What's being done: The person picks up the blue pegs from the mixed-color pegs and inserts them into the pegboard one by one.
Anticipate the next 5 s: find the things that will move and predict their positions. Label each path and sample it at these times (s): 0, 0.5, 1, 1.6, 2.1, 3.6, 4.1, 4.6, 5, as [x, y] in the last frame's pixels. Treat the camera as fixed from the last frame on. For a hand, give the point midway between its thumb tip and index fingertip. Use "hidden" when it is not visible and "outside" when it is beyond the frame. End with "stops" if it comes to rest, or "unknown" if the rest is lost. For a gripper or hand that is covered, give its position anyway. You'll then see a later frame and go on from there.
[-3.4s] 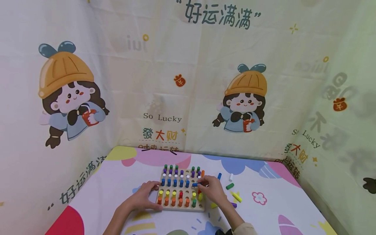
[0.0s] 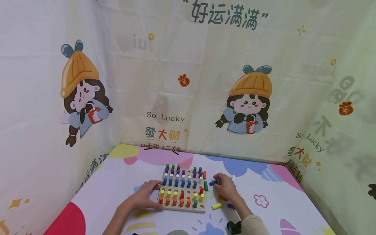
blue peg: [214, 182] [212, 183] [212, 181] [205, 184] [203, 186] [201, 184] stops
right hand: [214, 184] [214, 186] [214, 186] [207, 189] [205, 188] [218, 183] [221, 182] stops

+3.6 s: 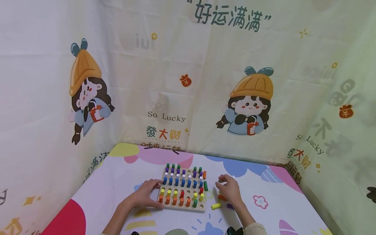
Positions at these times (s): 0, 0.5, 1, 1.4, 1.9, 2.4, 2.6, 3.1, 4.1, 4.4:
blue peg: [222, 176] [221, 178] [221, 178] [221, 177] [221, 177] [219, 177] [216, 177] [207, 174] [190, 177] [187, 178]
right hand: [218, 184] [221, 182] [222, 181] [223, 182] [224, 183] [221, 183] [218, 182] [209, 179] [191, 182] [187, 183]

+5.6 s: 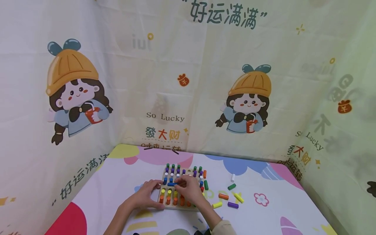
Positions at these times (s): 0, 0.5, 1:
right hand: [173, 186] [168, 187] [165, 185]

